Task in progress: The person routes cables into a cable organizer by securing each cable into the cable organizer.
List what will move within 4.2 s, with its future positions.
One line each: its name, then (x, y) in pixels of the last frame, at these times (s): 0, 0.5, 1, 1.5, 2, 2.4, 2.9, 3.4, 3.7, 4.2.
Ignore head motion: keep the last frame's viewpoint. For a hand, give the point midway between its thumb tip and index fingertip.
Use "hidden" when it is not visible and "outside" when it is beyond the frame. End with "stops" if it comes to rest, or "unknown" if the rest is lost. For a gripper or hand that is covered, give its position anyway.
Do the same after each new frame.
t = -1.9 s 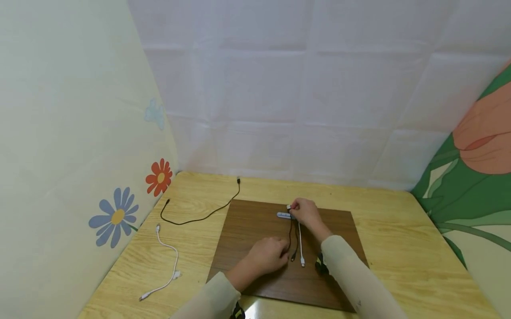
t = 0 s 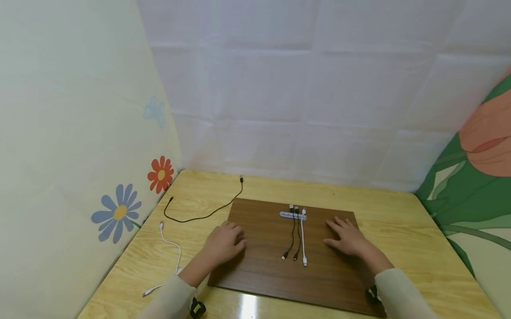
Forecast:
white cable: (180, 254) (180, 254) (180, 254) (180, 254) (180, 254) (180, 254) (180, 254) (187, 249) (187, 246) (186, 245)
left hand: (245, 242) (225, 236) (203, 230) (186, 227) (171, 226) (163, 228) (159, 229) (161, 235) (160, 233) (162, 230)

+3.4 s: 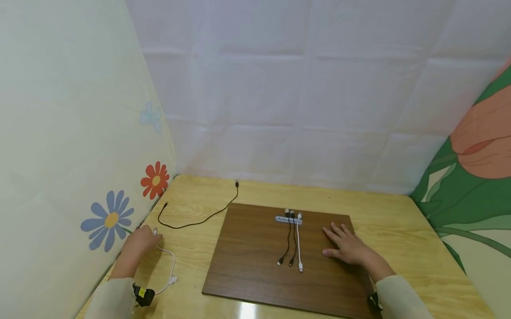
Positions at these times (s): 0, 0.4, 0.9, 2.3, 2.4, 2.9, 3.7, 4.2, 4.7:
white cable: (174, 261) (174, 258) (173, 256) (178, 244) (182, 242) (194, 237) (216, 234) (233, 235) (243, 236)
left hand: (155, 241) (154, 240) (156, 236) (174, 208) (176, 206) (188, 201) (214, 200) (231, 202) (247, 202)

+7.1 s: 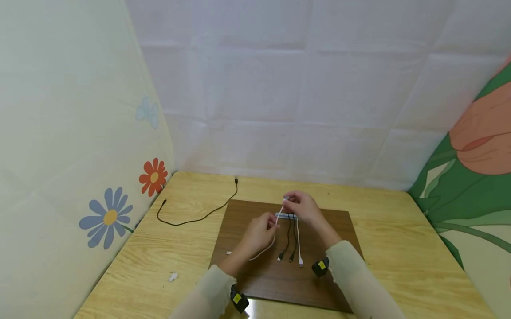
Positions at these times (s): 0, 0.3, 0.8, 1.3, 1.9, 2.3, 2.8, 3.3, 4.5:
white cable: (274, 238) (274, 238) (276, 239) (278, 241) (280, 241) (280, 242) stops
left hand: (280, 227) (279, 232) (279, 245) (279, 250) (276, 253) (275, 254) (275, 257) (279, 259) (279, 261)

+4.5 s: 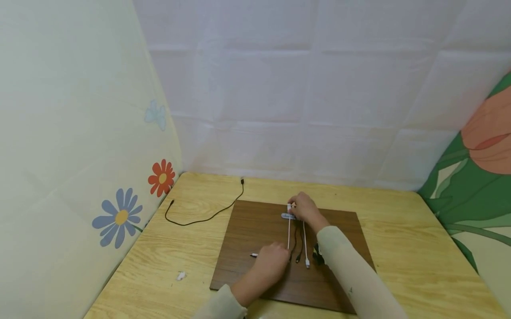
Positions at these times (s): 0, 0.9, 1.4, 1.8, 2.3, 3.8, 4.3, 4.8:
left hand: (285, 261) (284, 260) (284, 259) (279, 253) (257, 235) (223, 213) (220, 213) (217, 216)
right hand: (291, 209) (292, 210) (299, 207) (310, 212) (317, 220) (320, 227) unknown

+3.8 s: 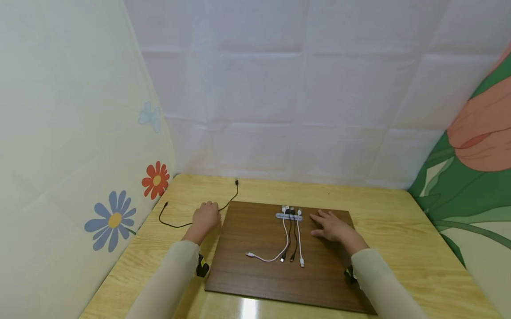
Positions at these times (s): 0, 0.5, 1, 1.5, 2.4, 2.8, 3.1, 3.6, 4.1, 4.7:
long black cable: (192, 223) (197, 221) (197, 223) (199, 222) (202, 229) (203, 223) (204, 220) (206, 218) (213, 220) (221, 221)
left hand: (217, 214) (215, 215) (212, 217) (217, 217) (228, 222) (231, 214) (233, 207) (234, 205) (240, 207) (248, 209)

